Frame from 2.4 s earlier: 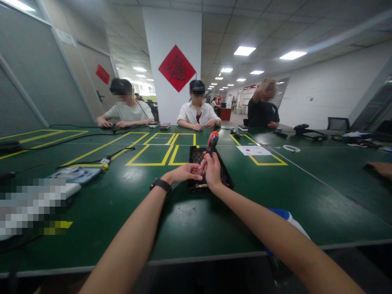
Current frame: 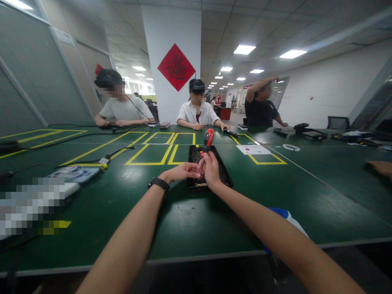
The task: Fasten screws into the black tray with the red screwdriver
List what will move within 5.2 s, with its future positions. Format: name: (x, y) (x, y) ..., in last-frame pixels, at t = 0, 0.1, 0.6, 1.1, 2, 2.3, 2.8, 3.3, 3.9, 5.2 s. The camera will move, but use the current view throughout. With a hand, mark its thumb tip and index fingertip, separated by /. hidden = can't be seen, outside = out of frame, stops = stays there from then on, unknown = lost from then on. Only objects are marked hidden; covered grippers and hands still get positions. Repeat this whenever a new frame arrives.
red and black screwdriver: (207, 145) (207, 145) (207, 146) (207, 146) (224, 152) (222, 151) (226, 154) (226, 155) (226, 154) (224, 150)
left hand: (200, 179)/(202, 175) (200, 179)/(200, 175) (200, 179)/(201, 178) (199, 179)/(201, 179) (190, 165)/(192, 162) (190, 165)/(192, 166) (194, 165)/(198, 162) (200, 169)/(199, 167) (200, 168)/(199, 168) (206, 163)/(208, 177)
right hand: (206, 154)/(202, 154) (206, 154)/(202, 154) (207, 154)/(202, 154) (207, 154)/(203, 155) (219, 152)/(220, 153) (217, 152)/(218, 153) (223, 154)/(220, 157) (224, 155)/(221, 157) (224, 154)/(221, 156) (223, 152)/(217, 156)

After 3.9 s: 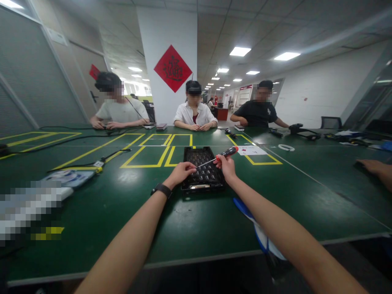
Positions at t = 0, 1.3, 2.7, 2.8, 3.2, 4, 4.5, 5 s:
red and black screwdriver: (222, 156) (220, 152) (220, 152) (220, 152) (220, 152) (212, 144) (210, 147) (209, 149)
left hand: (197, 170)/(196, 170) (202, 165)/(204, 179) (203, 167)/(203, 180) (203, 167)/(204, 180) (203, 167)/(203, 180) (208, 176)/(206, 176) stops
right hand: (220, 156)/(218, 158) (219, 154)/(213, 157) (218, 155)/(213, 158) (218, 155)/(213, 157) (218, 155)/(212, 158) (210, 151)/(206, 151) (209, 159)/(205, 154) (204, 163)/(206, 163)

